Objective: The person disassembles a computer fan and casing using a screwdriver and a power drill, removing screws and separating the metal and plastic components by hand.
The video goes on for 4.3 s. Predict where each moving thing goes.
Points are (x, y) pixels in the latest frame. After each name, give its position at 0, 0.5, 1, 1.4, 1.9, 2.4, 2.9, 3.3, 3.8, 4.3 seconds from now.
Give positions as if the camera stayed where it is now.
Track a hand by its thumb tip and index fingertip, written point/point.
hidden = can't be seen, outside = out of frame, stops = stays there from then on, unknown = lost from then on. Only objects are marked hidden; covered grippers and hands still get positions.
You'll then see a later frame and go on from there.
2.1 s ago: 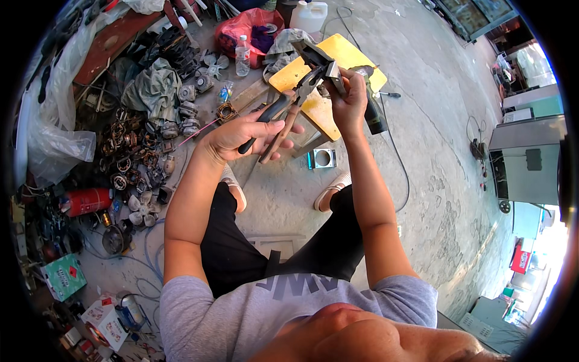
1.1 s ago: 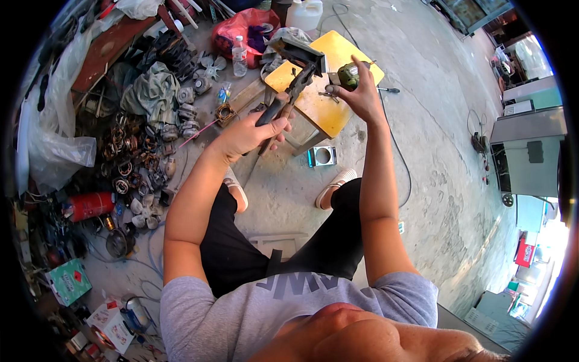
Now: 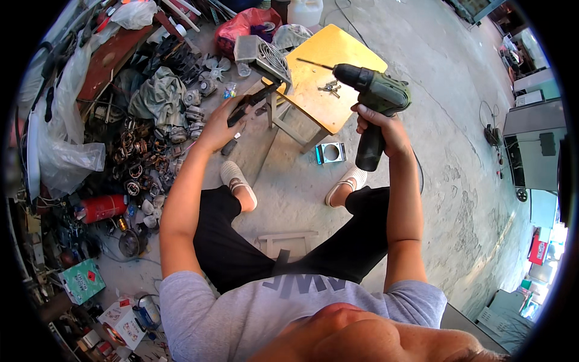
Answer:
pliers with black and orange handles: (253, 100) (258, 107) (257, 106) (257, 108) (259, 109) (269, 111) (265, 110) (266, 111) (264, 114) (257, 110)
green cordless drill: (376, 101) (378, 115) (379, 116) (381, 118) (379, 118) (373, 112) (392, 91) (364, 79) (376, 162) (376, 162)
black computer fan: (265, 62) (275, 74) (277, 74) (280, 77) (285, 81) (293, 84) (292, 81) (293, 82) (296, 82) (290, 78)
silver metal fan bracket: (259, 57) (269, 70) (271, 71) (275, 75) (280, 79) (285, 82) (285, 79) (285, 80) (288, 79) (284, 75)
round wire fan grille: (274, 60) (283, 74) (285, 75) (288, 79) (293, 85) (317, 94) (313, 94) (314, 95) (310, 102) (303, 98)
left hand: (244, 117)/(243, 95) (239, 124)/(244, 97) (240, 121)/(244, 96) (236, 119)/(245, 96) (230, 118)/(247, 96) (242, 121)/(257, 99) (237, 122)/(253, 98) (237, 125)/(254, 101) (241, 129)/(253, 106) (241, 127)/(250, 108)
right hand: (360, 107)/(357, 108) (362, 126)/(360, 122) (362, 127)/(361, 122) (366, 128)/(362, 122) (365, 126)/(366, 127) (360, 121)/(358, 122) (380, 89)/(378, 95) (361, 86)/(376, 75) (304, 112)/(302, 84) (300, 101)/(295, 83)

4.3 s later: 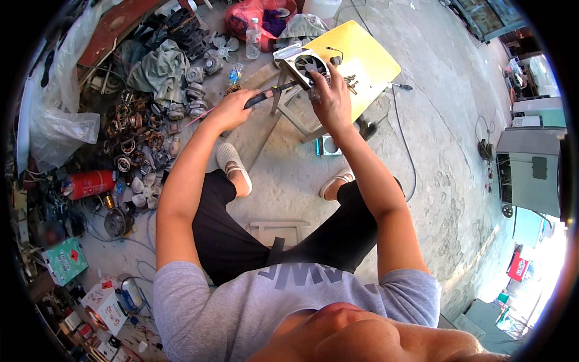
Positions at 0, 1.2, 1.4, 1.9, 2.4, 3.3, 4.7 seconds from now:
pliers with black and orange handles: (268, 94) hidden hidden (324, 61) stops
black computer fan: (308, 67) (345, 42) (332, 43) (319, 56) (315, 59) (313, 60) (310, 62)
silver metal fan bracket: (302, 63) (351, 40) (338, 43) (323, 61) (319, 64) (315, 66) (314, 68)
round wire fan grille: (318, 89) hidden hidden (330, 86) hidden hidden hidden
left hand: (250, 109)/(261, 91) (339, 64)/(332, 56) (338, 67)/(331, 57) (312, 64)/(315, 63) (307, 76)/(304, 70) (301, 71)/(298, 73) (302, 76)/(300, 71)
right hand: (315, 91)/(313, 72) (340, 67)/(350, 59) (324, 74)/(338, 58) (333, 68)/(326, 61) (330, 67)/(321, 78) (324, 76)/(329, 75) (323, 81)/(326, 76)

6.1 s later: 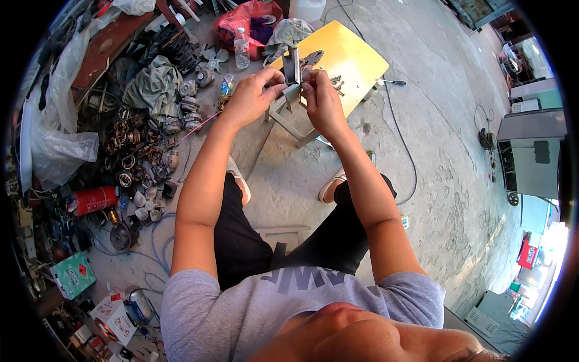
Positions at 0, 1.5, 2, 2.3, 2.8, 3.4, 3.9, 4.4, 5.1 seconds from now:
black computer fan: (289, 69) (284, 70) (282, 68) (277, 67) (277, 66) (272, 69) (267, 61) (288, 73) (304, 79)
silver metal fan bracket: (294, 74) (287, 72) (284, 71) (277, 69) (274, 65) (271, 74) (266, 69) (289, 74) (314, 89)
round wire fan grille: hidden (296, 69) (292, 70) (289, 75) (285, 76) (303, 70) (316, 167) (318, 160) (318, 160)
left hand: (284, 89)/(280, 82) (292, 91)/(276, 77) (291, 88)/(273, 76) (284, 85)/(266, 75) (277, 83)/(261, 77) (260, 73)/(258, 78) (250, 69)/(251, 70) (270, 80)/(273, 76) (283, 84)/(288, 84)
right hand: (305, 86)/(308, 82) (292, 81)/(297, 84) (296, 84)/(303, 77) (303, 81)/(309, 76) (286, 97)/(301, 76) (316, 76)/(318, 72) (320, 163)/(323, 167) (312, 103)/(305, 104) (323, 98)/(319, 89)

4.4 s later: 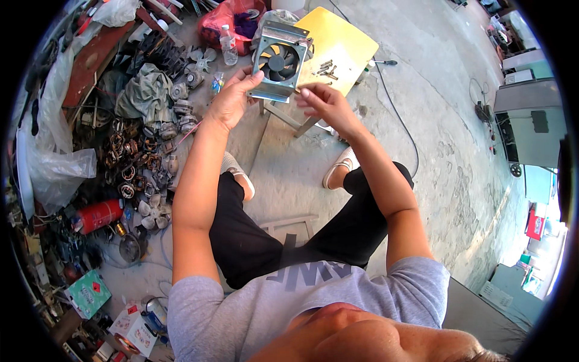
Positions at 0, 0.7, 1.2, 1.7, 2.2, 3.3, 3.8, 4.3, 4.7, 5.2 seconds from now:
black computer fan: (278, 62) (294, 67) (248, 47) (240, 43) (175, 45) hidden hidden hidden hidden hidden
silver metal fan bracket: (279, 63) (306, 76) (390, 75) (330, 147) (315, 138) stops
left hand: (260, 71)/(262, 67) (273, 75)/(278, 73) (232, 65)/(235, 62) (220, 60)/(225, 56) (171, 62)/(170, 62) (138, 156)/(138, 155) (216, 96)/(213, 90) (212, 99)/(210, 95) stops
right hand: (305, 89)/(298, 92) (315, 83)/(310, 76) (385, 79)/(383, 77) (337, 153)/(340, 157) (296, 156)/(301, 159) (309, 154)/(302, 156) unknown

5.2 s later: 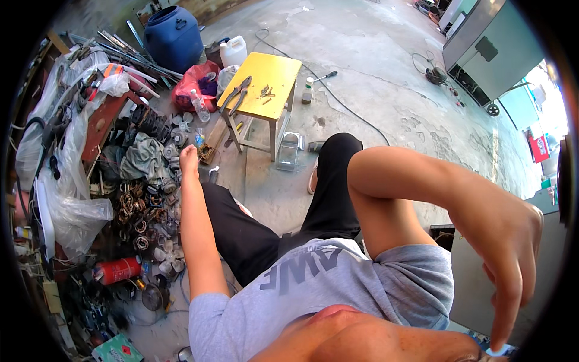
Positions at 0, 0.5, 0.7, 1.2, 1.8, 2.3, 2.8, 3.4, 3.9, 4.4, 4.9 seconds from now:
pliers with black and orange handles: (236, 95) (236, 95) (236, 95) (236, 95) (236, 95) (236, 95) (241, 90) (217, 96) (210, 93) (209, 94) (213, 96)
bunch of long screws: (267, 93) (267, 93) (267, 93) (267, 93) (267, 93) (267, 93) (265, 93) (260, 88) (248, 82) (251, 79) (255, 83)
left hand: (196, 146)/(195, 145) (194, 147)/(193, 145) (189, 150)/(188, 148) (190, 150)/(190, 148) (211, 136)/(205, 130) (246, 109)/(234, 100) (245, 98)/(237, 100) (219, 97)/(220, 102) (213, 100)/(214, 105) (214, 101)/(216, 106) (221, 101)/(221, 106)
right hand: (533, 267)/(498, 266) (429, 293)/(422, 260) (415, 299)/(418, 266) (433, 307)/(433, 268) (326, 43)/(312, 49) (287, 88)/(288, 84) (275, 91)/(275, 89) (261, 103)/(268, 89) (247, 98)/(258, 81) (255, 84)/(260, 82) (270, 71)/(272, 71)

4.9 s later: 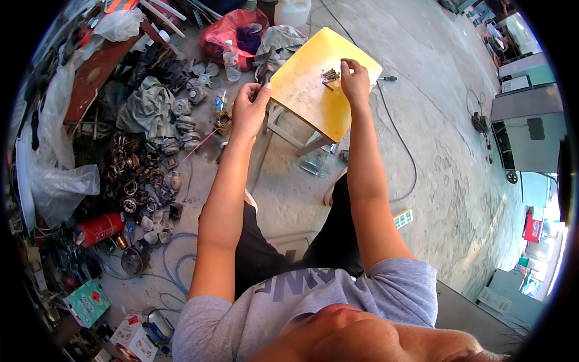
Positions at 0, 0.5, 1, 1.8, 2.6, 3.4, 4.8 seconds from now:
pliers with black and orange handles: (263, 83) (301, 84) (284, 93) stops
yellow-topped stool: (324, 81) (324, 81) (316, 85) (306, 98) (311, 101) stops
left hand: (269, 87)/(265, 91) (301, 100)/(290, 93) (260, 75)/(280, 80) (254, 82)/(263, 88) (254, 87)/(222, 72) (321, 197)/(327, 178) (306, 217)/(310, 197)
right hand: (342, 63)/(343, 63) (352, 77)/(374, 78) (356, 86)/(343, 86) (352, 100)/(331, 103) (352, 153)/(355, 151) (333, 169)/(333, 166) (347, 138)/(349, 137)

